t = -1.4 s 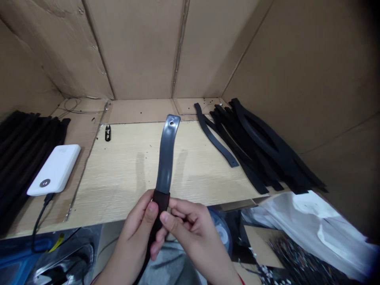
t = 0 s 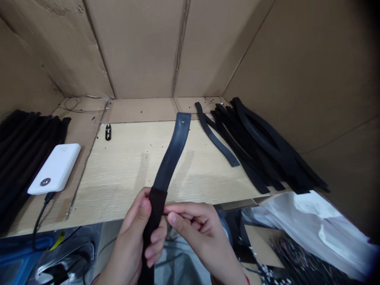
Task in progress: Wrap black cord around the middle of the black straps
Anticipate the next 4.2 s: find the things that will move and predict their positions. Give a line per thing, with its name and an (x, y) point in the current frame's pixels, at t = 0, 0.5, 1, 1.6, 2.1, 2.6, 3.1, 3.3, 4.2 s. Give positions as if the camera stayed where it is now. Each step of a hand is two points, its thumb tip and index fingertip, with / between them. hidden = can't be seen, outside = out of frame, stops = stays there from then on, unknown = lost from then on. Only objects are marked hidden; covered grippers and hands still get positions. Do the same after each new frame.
curved black strap: (154, 215) (158, 218) (161, 213) (157, 216) (160, 217) (154, 210) (152, 209) (154, 214) (146, 213)
thin black cord: (167, 214) (181, 212) (179, 218) (176, 214) (176, 214) (171, 217) (174, 215) (175, 214) (168, 216)
left hand: (150, 196)/(159, 199) (148, 196)/(167, 193) (154, 193)/(160, 184) (155, 199)/(166, 199) (153, 194)/(176, 193) (148, 194)/(165, 199) (152, 194)/(166, 201) (150, 195)/(172, 203) (153, 201)/(158, 203)
right hand: (166, 214)/(159, 213) (167, 215)/(166, 212) (162, 216)/(152, 221) (164, 214)/(164, 215) (163, 215)/(163, 222) (157, 215)/(156, 223) (156, 218)/(163, 212) (159, 214)/(159, 211) (160, 215)/(159, 209)

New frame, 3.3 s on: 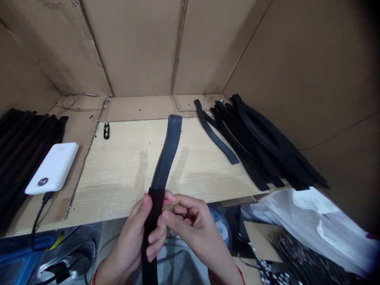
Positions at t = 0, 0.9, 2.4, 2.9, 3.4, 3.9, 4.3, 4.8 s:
curved black strap: (154, 212) (146, 212) hidden hidden hidden (147, 226) (137, 221) (131, 227)
thin black cord: (175, 213) (168, 215) hidden hidden hidden (179, 244) (158, 233) (167, 230)
blue water jug: (219, 230) (219, 230) (219, 230) (216, 235) (219, 241) (232, 266) stops
left hand: (149, 193)/(172, 202) (152, 200)/(157, 201) unknown
right hand: (159, 213)/(159, 209) (160, 213)/(159, 207) (217, 223)/(229, 216) (223, 228)/(225, 224) (217, 214)/(227, 212) outside/(171, 213) (141, 233)/(141, 217) (143, 224)/(147, 231)

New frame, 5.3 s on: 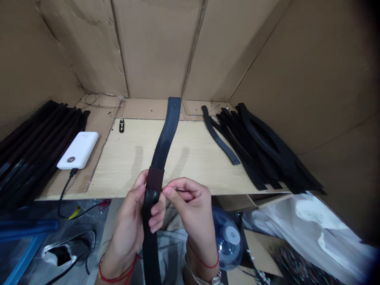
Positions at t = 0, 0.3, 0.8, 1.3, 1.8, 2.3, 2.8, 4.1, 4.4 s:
curved black strap: (153, 190) (154, 201) (161, 195) (159, 195) (158, 191) (157, 194) (164, 190) (155, 193) (160, 188)
thin black cord: (177, 190) (178, 198) (178, 196) (180, 196) (182, 195) (180, 196) (183, 197) (177, 198) (179, 194)
left hand: (148, 178)/(157, 176) (149, 179)/(169, 169) (156, 178)/(177, 182) (152, 181)/(174, 171) (156, 182)/(171, 170) (151, 183)/(170, 167) (163, 180)/(173, 177) (144, 176)/(178, 188) (152, 176)/(173, 177)
right hand: (162, 185)/(164, 191) (159, 197)/(159, 191) (157, 191)/(155, 186) (164, 190)/(162, 191) (165, 187)/(165, 193) (162, 190)/(162, 185) (166, 189)/(167, 197) (158, 191)/(159, 197) (163, 183)/(164, 194)

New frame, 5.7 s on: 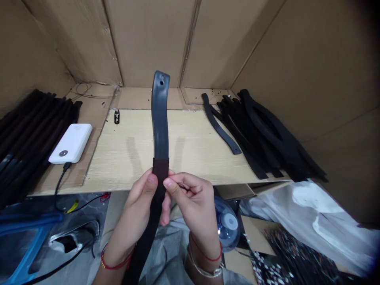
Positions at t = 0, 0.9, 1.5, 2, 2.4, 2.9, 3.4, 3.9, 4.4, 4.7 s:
curved black strap: (159, 184) (168, 193) (159, 190) (171, 169) (183, 175) (182, 176) (157, 108) (166, 110) (160, 117) (161, 115)
thin black cord: (183, 187) (180, 188) (175, 191) (185, 170) (192, 198) (192, 180) (185, 160) (183, 145) (175, 140) (178, 137)
left hand: (156, 172)/(171, 173) (162, 180)/(172, 165) (135, 167)/(185, 164) (172, 172)/(172, 185) (182, 183)/(189, 194) (175, 174)/(177, 202) (160, 107)/(161, 119) (170, 102)/(170, 114) (158, 107)/(167, 123) (164, 119)/(161, 124)
right hand: (164, 178)/(166, 188) (176, 182)/(170, 183) (159, 188)/(161, 182) (178, 163)/(179, 165) (181, 168)/(180, 165) (181, 174)/(172, 168) (152, 90)/(163, 107) (166, 97)/(173, 110) (165, 106)/(160, 114) (165, 106)/(163, 113)

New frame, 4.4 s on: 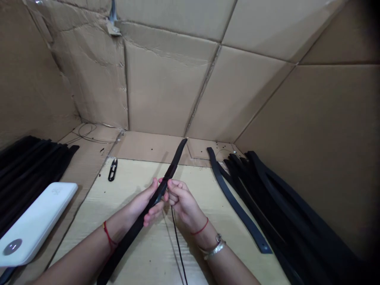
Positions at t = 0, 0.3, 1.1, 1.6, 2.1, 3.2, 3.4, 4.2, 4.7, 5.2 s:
curved black strap: (160, 191) (161, 184) (162, 194) (165, 189) (166, 186) (177, 181) (177, 182) (181, 177) stops
thin black cord: (178, 240) (182, 235) (182, 242) (183, 242) (183, 244) (189, 236) (191, 234) (194, 226) stops
left hand: (159, 177)/(168, 199) (164, 190)/(159, 194) (169, 188)/(169, 204) (160, 180)/(164, 205) (171, 193)/(168, 201) (170, 189)/(169, 206) (173, 197)/(165, 210) (168, 191)/(163, 214) (171, 193)/(166, 214) (173, 200)/(165, 206)
right hand: (167, 179)/(160, 185) (168, 178)/(164, 183) (169, 180)/(171, 191) (170, 180)/(163, 181) (172, 177)/(164, 180) (180, 172)/(180, 180) (186, 168)/(183, 173) (189, 167)/(198, 182) (187, 169)/(187, 177) (185, 170)/(180, 174)

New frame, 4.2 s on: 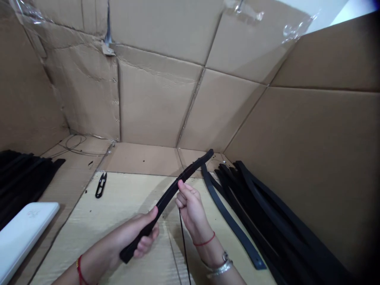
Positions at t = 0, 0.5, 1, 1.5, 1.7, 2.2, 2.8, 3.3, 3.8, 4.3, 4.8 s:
curved black strap: (171, 191) (172, 192) (170, 191) (171, 195) (161, 203) (155, 210) (159, 209) (158, 207) (157, 202) (164, 196) (166, 196)
thin black cord: (184, 244) (184, 244) (183, 246) (186, 251) (180, 257) (178, 258) (178, 256) (173, 258) (178, 254) (182, 254) (178, 248)
left hand: (158, 206)/(153, 232) (161, 209)/(156, 232) (163, 216)/(154, 222) (157, 216)/(165, 248) (152, 202)/(169, 230) (144, 200)/(150, 237) (156, 208)/(157, 238) (154, 213)/(139, 241) (153, 205)/(151, 227) (159, 210)/(152, 219) (159, 211)/(154, 222)
right hand: (178, 180)/(187, 195) (177, 182)/(177, 190) (175, 183)/(170, 187) (174, 184)/(166, 188) (162, 194)/(156, 203) (153, 198)/(155, 215) (165, 192)/(166, 206) (165, 200)/(152, 195) (163, 190)/(158, 194) (171, 185)/(174, 196) (173, 182)/(179, 197)

